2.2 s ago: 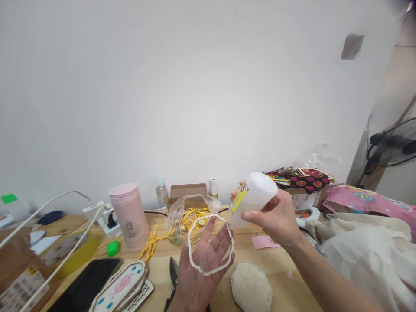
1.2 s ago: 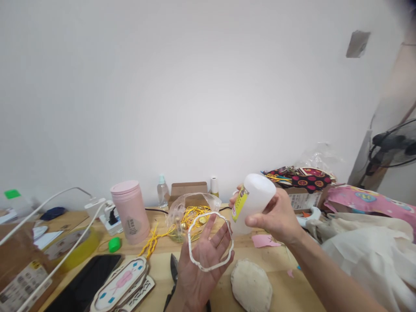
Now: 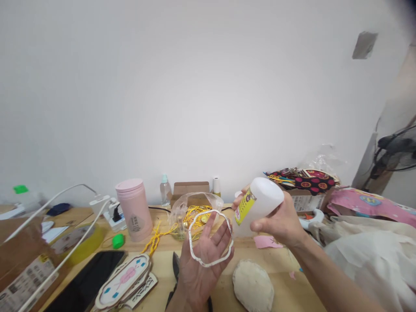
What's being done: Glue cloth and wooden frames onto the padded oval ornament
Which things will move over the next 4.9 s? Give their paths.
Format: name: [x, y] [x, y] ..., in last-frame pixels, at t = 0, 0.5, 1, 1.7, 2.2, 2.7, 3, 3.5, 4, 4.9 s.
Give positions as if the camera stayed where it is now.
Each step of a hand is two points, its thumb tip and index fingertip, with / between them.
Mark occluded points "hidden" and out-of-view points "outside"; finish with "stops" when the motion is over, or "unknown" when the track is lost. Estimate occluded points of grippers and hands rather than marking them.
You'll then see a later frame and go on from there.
white glue bottle with yellow label: [256, 205] [255, 206] [253, 210] [247, 218] [239, 226] [238, 226] [235, 228] stops
thin wooden outline frame: [211, 238] [211, 237] [210, 236] [210, 236] [209, 236] [210, 236] [209, 237] [211, 237] [212, 237] [220, 242]
left hand: [194, 233]/[216, 210] [194, 233]/[214, 209] [192, 229]/[216, 209] [194, 228]/[214, 211] [194, 230]/[214, 213] [194, 227]/[213, 212] [194, 227]/[212, 213] [197, 228]/[211, 214] [199, 227]/[211, 215] [206, 229]/[220, 219]
right hand: [252, 233]/[243, 207] [254, 231]/[243, 204] [252, 238]/[241, 209] [247, 251]/[238, 222] [243, 263]/[228, 226] [240, 260]/[228, 221] [238, 262]/[227, 225] [233, 271]/[222, 231] [235, 273]/[221, 226] [230, 266]/[222, 225]

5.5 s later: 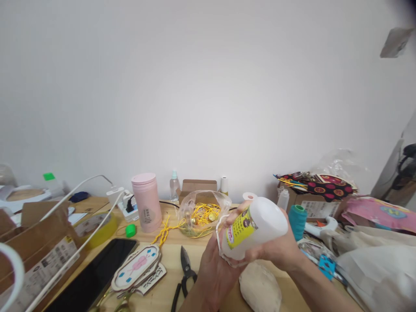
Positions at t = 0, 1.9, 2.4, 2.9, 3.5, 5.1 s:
thin wooden outline frame: [231, 241] [226, 231] [230, 232] [233, 235] [236, 235] outside
padded oval ornament: [260, 288] [260, 288] [262, 299] [261, 299] [262, 303] [262, 303]
left hand: [218, 228]/[234, 216] [213, 221]/[221, 207] [217, 222]/[225, 209] [222, 224]/[226, 209] [230, 228]/[226, 208] outside/[215, 271]
right hand: [246, 268]/[235, 224] [265, 271]/[244, 257] outside/[256, 256] outside/[257, 260] [283, 267]/[276, 253] outside

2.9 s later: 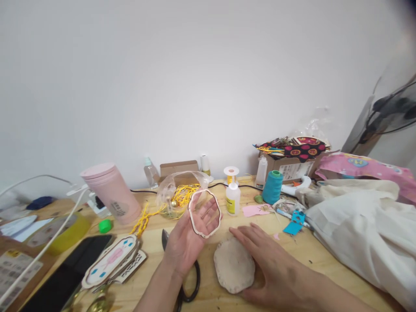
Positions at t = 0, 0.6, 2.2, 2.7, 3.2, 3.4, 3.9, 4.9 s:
thin wooden outline frame: [205, 213] [207, 213] [228, 295] [240, 293] [250, 296] [248, 294] [238, 265] [235, 264]
left hand: [189, 206]/[199, 188] [198, 208]/[198, 188] [235, 297]/[190, 249] [233, 302]/[195, 249] [228, 302]/[222, 268] outside/[223, 263] [225, 291]/[219, 251] [223, 287]/[217, 247]
right hand: [249, 294]/[232, 230] [255, 231]/[250, 221] [263, 310]/[245, 280] outside/[250, 259] outside/[255, 253] outside/[251, 252] [256, 292]/[240, 237] [252, 287]/[235, 235]

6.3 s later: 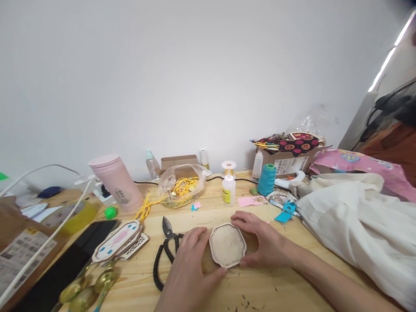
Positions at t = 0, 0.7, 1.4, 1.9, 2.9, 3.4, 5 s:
right hand: [243, 269]/[230, 223] [244, 273]/[230, 223] [242, 268]/[230, 225] [242, 269]/[230, 224] [241, 269]/[231, 224] [242, 269]/[232, 223] [245, 248]/[233, 234]

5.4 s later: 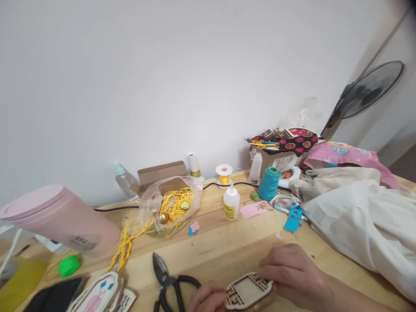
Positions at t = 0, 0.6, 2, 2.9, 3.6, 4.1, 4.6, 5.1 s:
thin wooden outline frame: [249, 294] [234, 289] [236, 280] [238, 296] [241, 288] [271, 245] [274, 241] [267, 239]
padded oval ornament: [248, 290] [243, 294] outside outside [255, 311] [260, 307] stops
right hand: [271, 284]/[255, 276] [260, 285]/[242, 264] outside/[246, 273] [241, 261]/[243, 270] [257, 254]/[254, 264] [281, 229]/[278, 238] [280, 223]/[278, 231] [271, 212]/[287, 226]

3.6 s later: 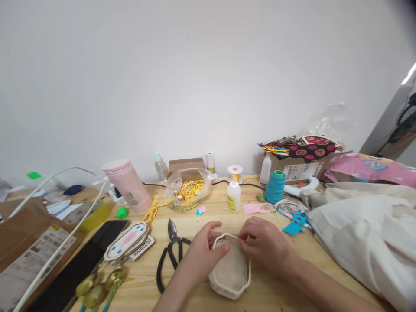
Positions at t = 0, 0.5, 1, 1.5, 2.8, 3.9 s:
white glue bottle with yellow label: [234, 197] [234, 197] [234, 197] [234, 197] [233, 195] [215, 187]
thin wooden outline frame: [230, 265] [263, 237] [271, 240] [264, 236] stops
left hand: [229, 242]/[222, 224] [233, 301]/[223, 232] [229, 280]/[227, 236] [194, 224]/[189, 245] unknown
right hand: [245, 237]/[241, 243] [269, 218]/[266, 226] [275, 220]/[272, 226] [262, 202]/[277, 219] [233, 203]/[234, 185] unknown

